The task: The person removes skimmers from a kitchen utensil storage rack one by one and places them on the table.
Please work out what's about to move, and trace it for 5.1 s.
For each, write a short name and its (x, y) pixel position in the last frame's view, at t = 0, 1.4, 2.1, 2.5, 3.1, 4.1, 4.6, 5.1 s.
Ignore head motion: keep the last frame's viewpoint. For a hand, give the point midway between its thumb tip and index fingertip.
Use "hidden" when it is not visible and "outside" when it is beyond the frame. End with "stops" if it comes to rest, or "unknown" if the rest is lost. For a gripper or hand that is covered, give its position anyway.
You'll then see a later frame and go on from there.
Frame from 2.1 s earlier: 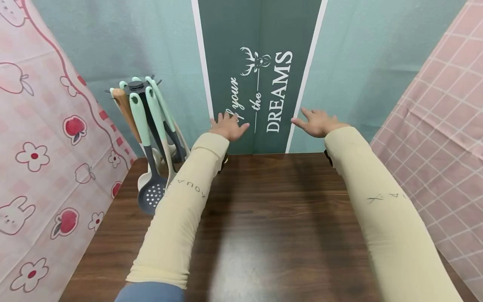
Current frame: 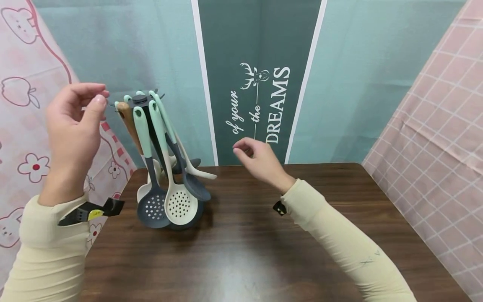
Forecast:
white skimmer with mint handle: (168, 166) (166, 168) (171, 168) (174, 169) (180, 168) (184, 168) (193, 161) (192, 157)
left hand: (101, 87) (117, 101) stops
right hand: (237, 150) (168, 177) (171, 179) (173, 179) (180, 177) (187, 176) (199, 169) (200, 163)

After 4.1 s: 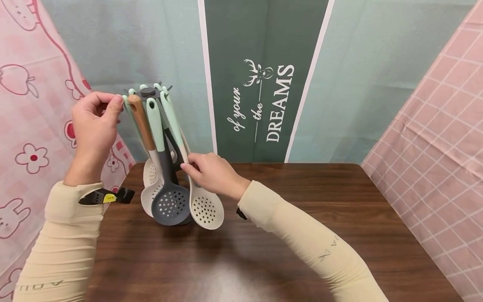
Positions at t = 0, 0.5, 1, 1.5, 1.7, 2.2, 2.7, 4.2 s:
white skimmer with mint handle: (186, 163) (196, 156) (195, 152) (211, 144) (226, 142) (257, 147) (278, 154) (348, 185)
right hand: (189, 171) (201, 164) (203, 159) (216, 152) (231, 149) (261, 154) (282, 158) (354, 184)

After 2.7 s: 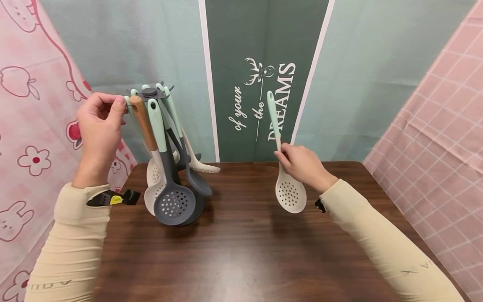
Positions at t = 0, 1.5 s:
white skimmer with mint handle: (280, 153) (351, 184)
right hand: (285, 157) (357, 183)

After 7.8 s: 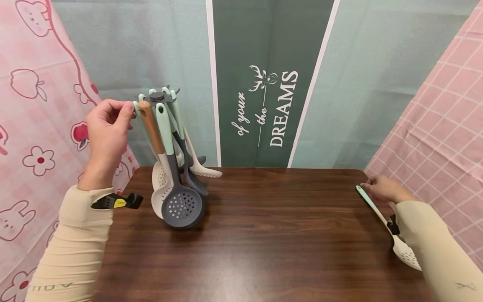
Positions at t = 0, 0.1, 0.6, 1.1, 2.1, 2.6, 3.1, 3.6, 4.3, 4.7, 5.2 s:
right hand: (373, 191) (371, 186) (362, 163) (343, 151) (293, 148) (278, 147) (259, 154) (242, 155) (211, 162) (197, 168) (189, 179)

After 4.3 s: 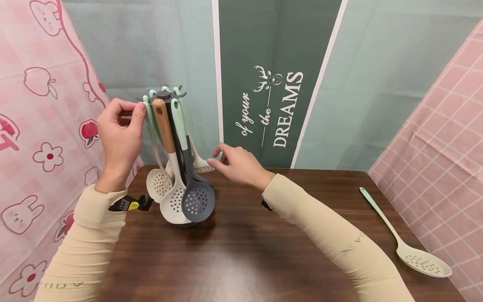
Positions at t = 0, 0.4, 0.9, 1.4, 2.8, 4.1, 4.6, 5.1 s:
dark gray skimmer with mint handle: (188, 164) (188, 164) (186, 166) (189, 166) (201, 159) (232, 155) (249, 158) (258, 156)
right hand: (214, 161) (201, 167) (193, 178) (192, 179) (205, 171) (237, 168) (252, 171) (263, 170)

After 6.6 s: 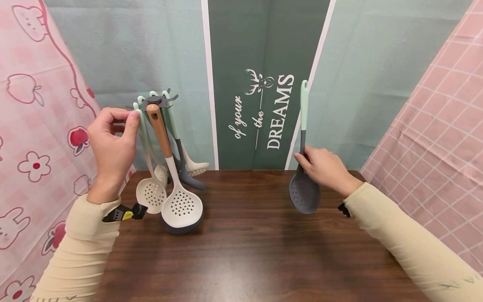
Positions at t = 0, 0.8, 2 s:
dark gray skimmer with mint handle: (303, 148) (320, 157) (334, 179)
right hand: (307, 160) (326, 168) (340, 190)

